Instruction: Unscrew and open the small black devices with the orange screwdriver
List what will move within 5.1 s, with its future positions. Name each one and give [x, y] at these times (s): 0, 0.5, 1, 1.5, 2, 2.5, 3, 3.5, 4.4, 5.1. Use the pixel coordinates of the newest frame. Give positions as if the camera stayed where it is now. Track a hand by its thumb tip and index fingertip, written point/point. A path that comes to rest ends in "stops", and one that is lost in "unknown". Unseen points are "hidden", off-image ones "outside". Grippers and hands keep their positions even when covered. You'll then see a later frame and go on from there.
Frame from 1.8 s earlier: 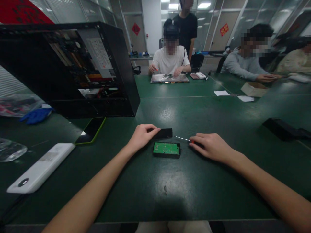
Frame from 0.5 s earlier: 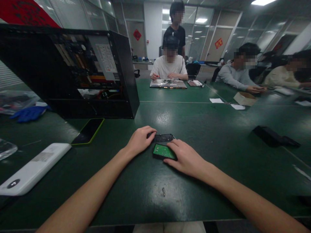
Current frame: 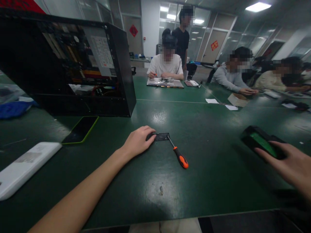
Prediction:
orange and black screwdriver: [177, 152] [177, 152] [170, 154] [162, 153] [164, 151] [168, 152] [170, 152] [169, 153] [167, 154] [166, 156]
black case with green circuit board: [262, 143] [283, 157] [282, 164] stops
flat black cover plate: [160, 137] [161, 137] [158, 136] [157, 135] [236, 127] [258, 140] [281, 154] [281, 156] [278, 157] [280, 158]
left hand: [155, 136]/[156, 134] [159, 139]/[162, 137] [174, 175]/[175, 164] [172, 174]/[164, 167] [171, 171]/[164, 166] [172, 170]/[164, 165] [173, 171]/[164, 165] stops
right hand: [258, 150]/[262, 141] [270, 155]/[275, 145] [159, 140]/[158, 133] [157, 136]/[159, 131] [231, 129]/[230, 122] unknown

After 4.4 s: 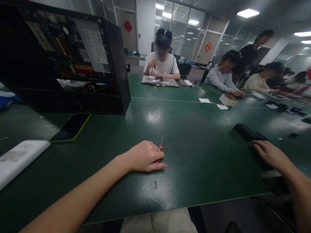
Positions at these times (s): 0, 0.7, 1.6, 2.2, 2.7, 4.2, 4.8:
orange and black screwdriver: [161, 149] [161, 149] [156, 149] [155, 128] [158, 130] [173, 127] [170, 131]
flat black cover plate: [260, 151] [262, 152] [259, 150] [254, 146] stops
rounded black device: [245, 133] [245, 133] [242, 129] [179, 134] [158, 143] [161, 149] [160, 149]
left hand: [167, 168]/[158, 161] [167, 168]/[159, 162] [162, 163]/[156, 156] [156, 136]/[156, 134] [161, 142]/[162, 134] [163, 153]/[166, 143] [161, 153]/[164, 144]
right hand: [253, 144]/[251, 144] [270, 153]/[268, 149] [240, 128]/[246, 130] [183, 141]/[182, 135] [161, 153]/[162, 140] [173, 124]/[172, 125] [171, 131]/[160, 130]

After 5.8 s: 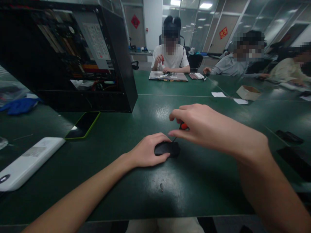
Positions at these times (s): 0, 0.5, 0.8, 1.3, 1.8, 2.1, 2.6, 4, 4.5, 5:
orange and black screwdriver: [181, 129] [183, 130] [180, 131] [179, 130] [175, 138] [170, 140] [168, 144] [169, 143] [166, 147] hidden
rounded black device: [167, 149] [167, 149] [167, 149] [165, 148] [165, 149] [164, 150] [162, 148] [165, 149] [160, 149] [159, 151]
left hand: [168, 155]/[172, 144] [169, 155]/[172, 144] [169, 155]/[172, 144] [166, 156]/[170, 144] [162, 157]/[172, 146] [162, 157]/[171, 147] [161, 157]/[168, 147] [167, 156]/[170, 145] [165, 155]/[165, 148] [166, 154]/[164, 148]
right hand: [174, 132]/[174, 125] [179, 130]/[181, 127] [179, 135]/[172, 132] [177, 134]/[170, 130] [170, 137]/[167, 135] [167, 136]/[165, 138] [169, 144]/[162, 147] [172, 144]/[166, 150] [165, 151]/[161, 155] [169, 150]/[160, 157]

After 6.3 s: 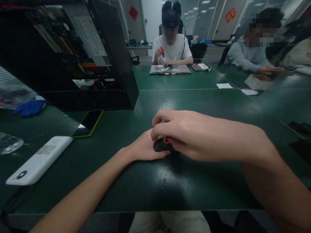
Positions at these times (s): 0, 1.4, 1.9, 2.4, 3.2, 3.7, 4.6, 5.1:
orange and black screwdriver: [167, 140] [178, 142] [204, 138] [207, 140] [208, 139] [208, 139] [204, 144] [205, 143]
rounded black device: [165, 146] [169, 146] stops
left hand: [168, 152]/[170, 139] [172, 151]/[173, 142] [175, 152]/[177, 140] stops
right hand: [171, 139]/[159, 146] [183, 140]/[187, 146] [208, 143]/[199, 142] [211, 143]/[202, 142] [211, 144]/[202, 142] [209, 143]/[201, 142] [204, 147]/[196, 148] [203, 144]/[198, 150]

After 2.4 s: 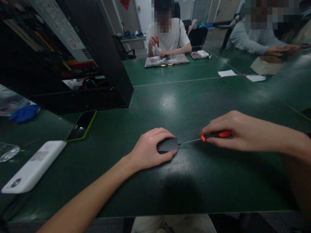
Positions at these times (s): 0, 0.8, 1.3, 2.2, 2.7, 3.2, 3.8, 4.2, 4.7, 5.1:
orange and black screwdriver: [205, 138] [206, 137] [206, 138] [202, 142] [203, 141] [204, 143] [202, 146] [203, 148] [203, 146] [202, 149]
right hand: [210, 142]/[199, 141] [210, 143]/[200, 140] [208, 142]/[198, 140] [202, 146]/[194, 146] [201, 143]/[197, 149] [205, 147]/[201, 149] [200, 146]/[198, 152] [202, 151]/[196, 149] [211, 150]/[203, 148] [208, 153]/[200, 150]

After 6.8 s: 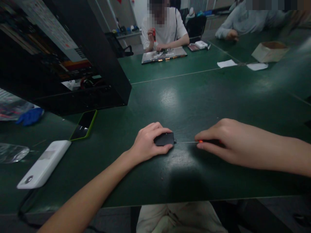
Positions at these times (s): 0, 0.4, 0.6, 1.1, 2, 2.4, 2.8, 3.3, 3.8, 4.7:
orange and black screwdriver: [201, 142] [196, 149] [194, 147] [187, 148] [182, 162] [184, 158] [182, 154] [182, 151] [188, 150] [182, 136]
left hand: [171, 145]/[171, 133] [174, 148]/[174, 135] [173, 147]/[173, 134] [173, 146]/[174, 134] [174, 147]/[174, 134] [175, 145]/[174, 133] [174, 143]/[173, 132] [174, 143]/[172, 131] [173, 146]/[173, 132] [161, 147]/[166, 132]
right hand: [198, 145]/[202, 151] [195, 154]/[191, 150] [193, 151]/[189, 147] [187, 154]/[185, 149] [191, 182]/[179, 155] [192, 178]/[183, 152] [188, 168]/[180, 149] [187, 163]/[180, 147] [190, 155]/[181, 146] [183, 140]/[178, 137]

